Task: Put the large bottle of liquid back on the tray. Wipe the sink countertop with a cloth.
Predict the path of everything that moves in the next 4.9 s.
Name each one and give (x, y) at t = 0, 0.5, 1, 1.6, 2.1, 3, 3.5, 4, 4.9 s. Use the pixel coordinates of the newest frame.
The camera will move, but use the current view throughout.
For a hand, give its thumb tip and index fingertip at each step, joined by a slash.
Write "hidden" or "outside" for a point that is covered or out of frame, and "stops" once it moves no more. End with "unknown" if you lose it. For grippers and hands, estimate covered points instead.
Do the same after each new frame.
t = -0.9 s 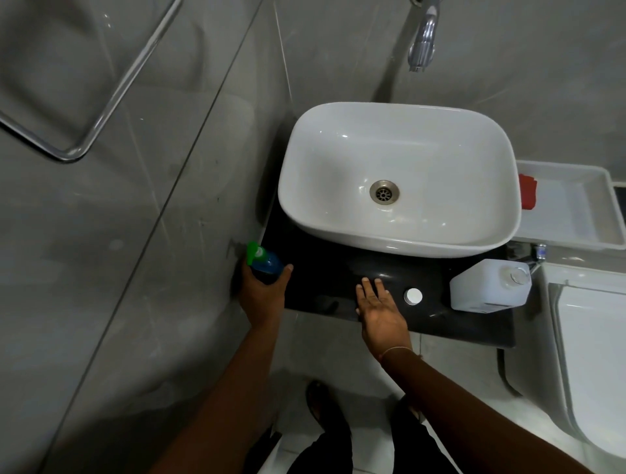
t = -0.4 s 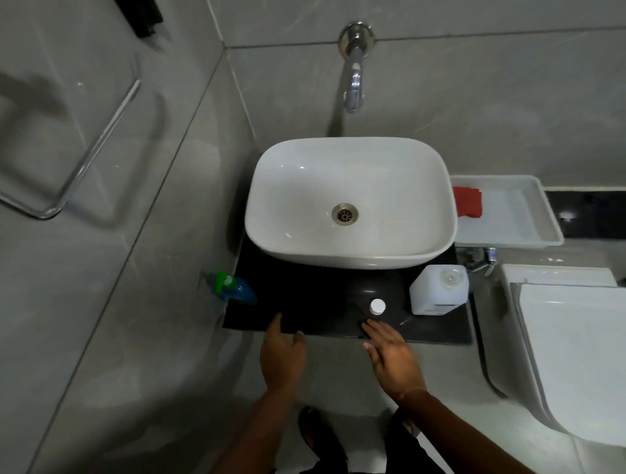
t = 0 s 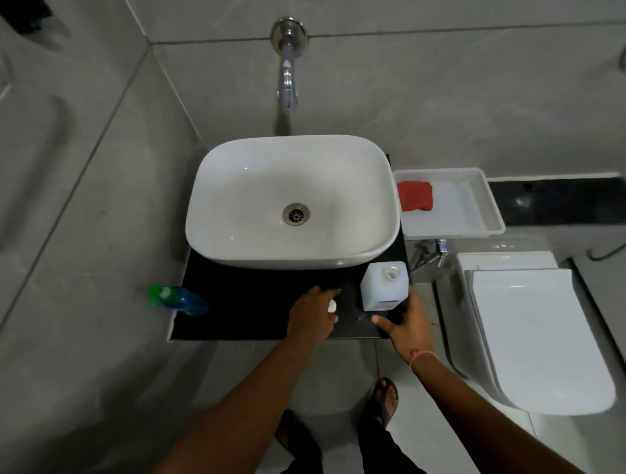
large white plastic bottle: (384, 286) (380, 290) (379, 291) (381, 291) (398, 302) (487, 192) (467, 184) stops
small white bottle cap: (332, 306) (371, 276) hidden hidden (401, 288) (499, 176) (478, 168) (483, 164) (483, 164)
folded red cloth: (416, 195) (416, 195) (416, 195) (416, 195) (416, 195) (416, 195) (416, 195) (416, 195) (416, 180)
left hand: (335, 315)/(338, 289) (377, 285)/(371, 262) (392, 282)/(393, 261) (394, 286)/(398, 263) (397, 289)/(407, 255) (413, 219)/(396, 206) (408, 221)/(395, 206) (409, 224)/(399, 206) (410, 225)/(400, 208)
right hand: (371, 322)/(392, 287) (367, 314)/(380, 279) (366, 313)/(378, 276) (362, 313)/(377, 276) (378, 323)/(400, 289) (474, 212)/(488, 193) (459, 202)/(471, 185) (462, 218)/(465, 208) (418, 187)/(420, 185)

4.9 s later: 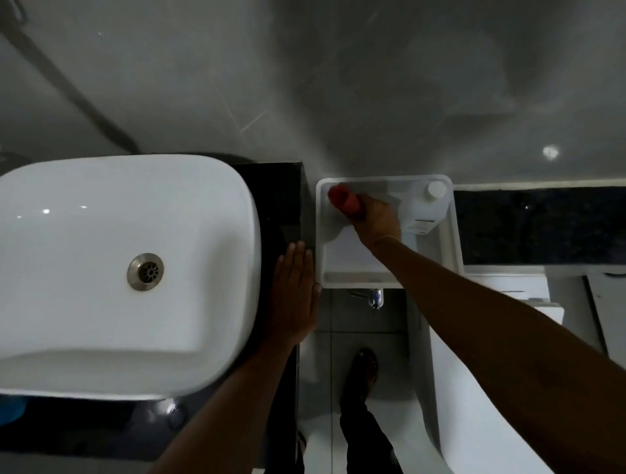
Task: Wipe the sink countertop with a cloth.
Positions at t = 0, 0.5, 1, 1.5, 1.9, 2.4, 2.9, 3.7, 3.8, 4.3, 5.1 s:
folded red cloth: (345, 201) (316, 385) (269, 399) (242, 393) (218, 405) (136, 396) (112, 395) (198, 394) (186, 405) (238, 439) (390, 433)
left hand: (316, 284)/(308, 254) (229, 434)/(237, 395) (58, 425)/(71, 382) (64, 423)/(72, 382) (52, 436)/(66, 392) (69, 434)/(65, 395) (66, 439)/(63, 400) (89, 425)/(92, 381) (106, 424)/(108, 380) (166, 425)/(166, 379) (278, 405)/(281, 358)
right hand: (348, 212)/(353, 206) (323, 401)/(318, 367) (258, 441)/(271, 394) (230, 421)/(242, 377) (204, 438)/(218, 393) (137, 437)/(128, 388) (121, 432)/(101, 389) (200, 425)/(196, 383) (200, 445)/(181, 400) outside/(239, 437) (404, 453)/(403, 431)

